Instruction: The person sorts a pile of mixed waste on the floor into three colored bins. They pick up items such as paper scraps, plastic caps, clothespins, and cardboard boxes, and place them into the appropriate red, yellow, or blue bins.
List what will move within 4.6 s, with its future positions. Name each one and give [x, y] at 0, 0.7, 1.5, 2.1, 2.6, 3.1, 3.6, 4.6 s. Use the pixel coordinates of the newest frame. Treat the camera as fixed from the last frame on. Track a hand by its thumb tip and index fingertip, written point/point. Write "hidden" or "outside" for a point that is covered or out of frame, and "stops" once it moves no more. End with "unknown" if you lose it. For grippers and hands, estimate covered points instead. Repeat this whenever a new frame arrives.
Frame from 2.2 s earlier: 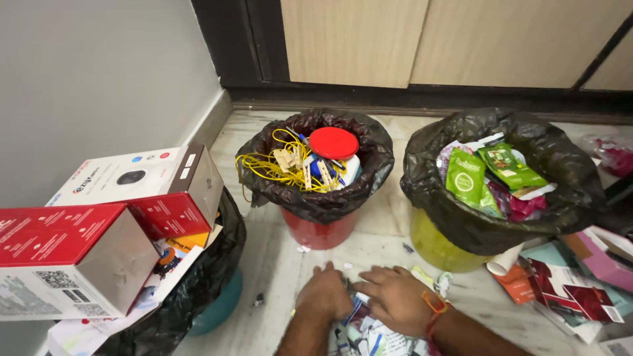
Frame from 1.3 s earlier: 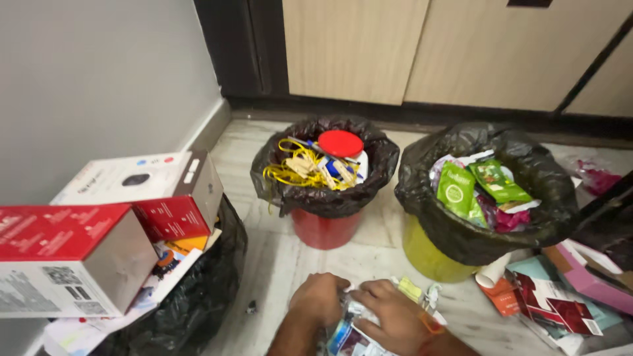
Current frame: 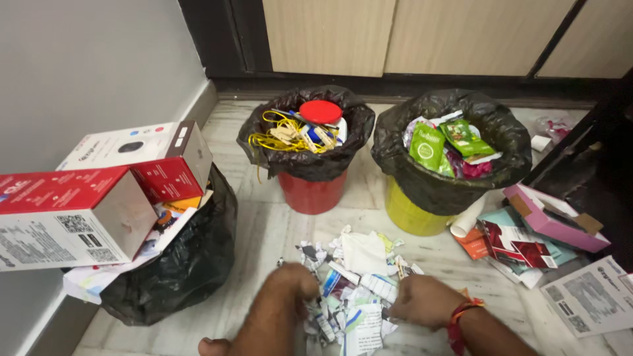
pile of torn paper scraps: [351, 295] [360, 287] [365, 282] [367, 284] [358, 281] stops
wooden clothespin: hidden hidden hidden hidden [437, 236] [371, 171] [303, 135] hidden
stack of white paper cups: [468, 218] [468, 218] [468, 218] [468, 218] [468, 218] [468, 218] [468, 218] [475, 229]
left hand: [312, 302]/[303, 304] [318, 262]/[307, 259] [330, 241]/[309, 225] [333, 245]/[314, 231] [334, 236]/[319, 224] [322, 208]/[305, 198] [338, 217]/[321, 208] [348, 234]/[333, 221]
right hand: [392, 314]/[405, 311] [333, 355]/[325, 352] [484, 271]/[489, 262] [476, 263]/[488, 263] [439, 244]/[447, 239] [374, 177]/[374, 160] [386, 233]/[386, 228] [463, 228]/[470, 206]

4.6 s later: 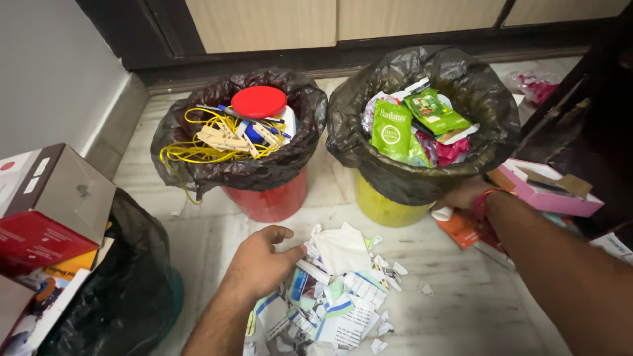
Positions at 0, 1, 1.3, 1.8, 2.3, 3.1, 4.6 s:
stack of white paper cups: [444, 210] [464, 224] [460, 231] [463, 245] [472, 241] stops
white tissue paper: [342, 249] [342, 249] [342, 249] [342, 249] [342, 249] [342, 249] [342, 235]
left hand: [303, 251]/[286, 234] [301, 275]/[293, 255] [295, 270]/[285, 253] [293, 268]/[273, 248] [276, 322]/[233, 266] [277, 287]/[253, 261] [314, 296]/[328, 243]
right hand: [432, 211]/[436, 184] [448, 247]/[476, 209] [444, 256]/[465, 221] [454, 225]/[472, 196] [390, 328]/[363, 230] [378, 278]/[386, 268] [342, 270]/[350, 211]

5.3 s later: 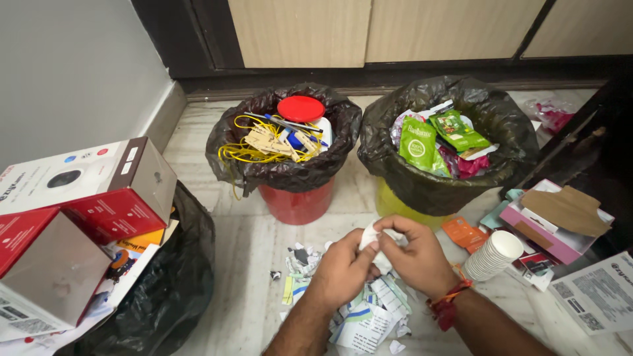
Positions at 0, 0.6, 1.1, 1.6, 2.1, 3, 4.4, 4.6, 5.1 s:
pile of torn paper scraps: [356, 311] [356, 311] [356, 311] [356, 311] [356, 311] [344, 295] [350, 290] stops
white tissue paper: [376, 245] [365, 240] [384, 230] hidden hidden hidden hidden hidden hidden
printed paper piece with blue stripe: [363, 327] [363, 327] [363, 327] [363, 327] [363, 327] [358, 321] [438, 137] [420, 157] [416, 155]
left hand: [376, 245]/[379, 244] [351, 230]/[355, 229] [369, 228]/[374, 213] [343, 232]/[340, 234] [329, 243]/[327, 246] [337, 338]/[310, 252] [339, 266]/[301, 223] [339, 265]/[308, 229] [336, 267]/[309, 237]
right hand: [380, 241]/[376, 233] [372, 252]/[365, 235] [386, 239]/[384, 222] [464, 180]/[457, 180] [438, 178]/[435, 180] [371, 350]/[355, 262] [449, 143]/[445, 124] [430, 177]/[412, 151] [419, 173]/[407, 155]

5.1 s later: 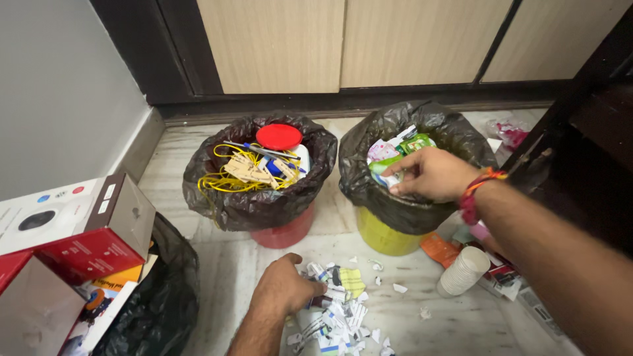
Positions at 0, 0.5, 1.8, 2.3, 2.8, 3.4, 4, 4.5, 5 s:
printed paper piece with blue stripe: [393, 180] [412, 193] [412, 193] [412, 193] [412, 193] [412, 193] hidden hidden hidden
handful of white and yellow paper scraps: hidden hidden hidden hidden [365, 277] [428, 143] [418, 168] [424, 172] [432, 177]
blue and maroon wrapper scrap: [314, 308] [314, 308] [310, 318] [311, 298] [313, 278] [305, 229] [311, 232] [314, 234] [338, 252]
left hand: [322, 291]/[294, 261] [307, 294]/[283, 269] outside/[289, 285] [327, 327]/[320, 293] [314, 286]/[309, 269] [319, 253]/[312, 233] [318, 253]/[310, 235] [318, 258]/[312, 236] [336, 271]/[328, 246]
right hand: [397, 194]/[385, 178] [391, 211]/[386, 204] [358, 346]/[331, 264] [336, 329]/[321, 292] [366, 283]/[361, 270] [437, 152]/[432, 138] [430, 180]/[402, 162] [451, 193]/[434, 155] [420, 234]/[412, 233]

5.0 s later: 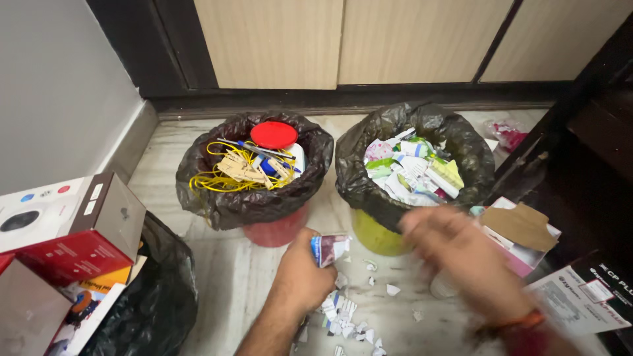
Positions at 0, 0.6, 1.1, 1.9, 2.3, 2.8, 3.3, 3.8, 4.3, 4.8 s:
pile of torn paper scraps: [344, 318] [344, 318] [344, 318] [344, 318] [344, 318] [344, 318] [344, 318] [344, 318] [344, 318] [327, 311]
blue and maroon wrapper scrap: [329, 249] [373, 278] [377, 285] [380, 273] [421, 119] hidden hidden hidden hidden hidden
left hand: [328, 267]/[320, 243] [372, 293]/[360, 264] [382, 298]/[369, 237] [361, 248]/[386, 240] [313, 218]/[316, 209] [330, 222]/[322, 207] [324, 231]/[323, 224] [291, 285]/[261, 277] [271, 334]/[239, 300] [293, 307]/[274, 282]
right hand: [412, 232]/[404, 231] [376, 251]/[347, 257] [373, 264]/[364, 258] [366, 253]/[362, 247] [409, 127]/[412, 122] [372, 145]/[371, 140] [378, 143]/[372, 129] [395, 241]/[395, 243] [415, 315]/[413, 277] [350, 282]/[330, 249]

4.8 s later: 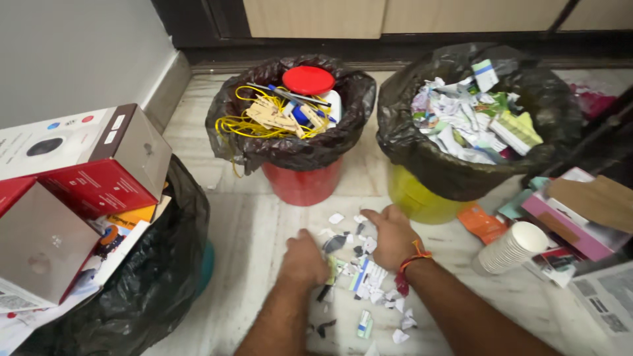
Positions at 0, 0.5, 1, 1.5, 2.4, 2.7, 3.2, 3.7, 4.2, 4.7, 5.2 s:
pile of torn paper scraps: [358, 272] [351, 273] [355, 274] [351, 265] [349, 266] [350, 268] [349, 258] [343, 258] [352, 248] [345, 274] [351, 251]
small wad of white paper scraps: hidden hidden hidden hidden hidden hidden hidden hidden [379, 255] [460, 188] hidden
left hand: [321, 265]/[302, 240] [311, 260]/[307, 257] [325, 351]/outside [332, 297]/[331, 294] [308, 283]/[292, 259] [321, 276]/[310, 251] [350, 251]/[331, 223] [326, 245]/[323, 210] [333, 252]/[332, 227] [339, 246]/[333, 221] [326, 267]/[328, 238]
right hand: [383, 247]/[363, 211] [383, 268]/[366, 250] outside [368, 307]/[359, 296] [395, 302]/[414, 242] [370, 301]/[377, 243] [332, 300]/[347, 224] [344, 296]/[342, 221] [378, 261]/[374, 251] [466, 194]/[454, 184] [548, 83]/[532, 69]

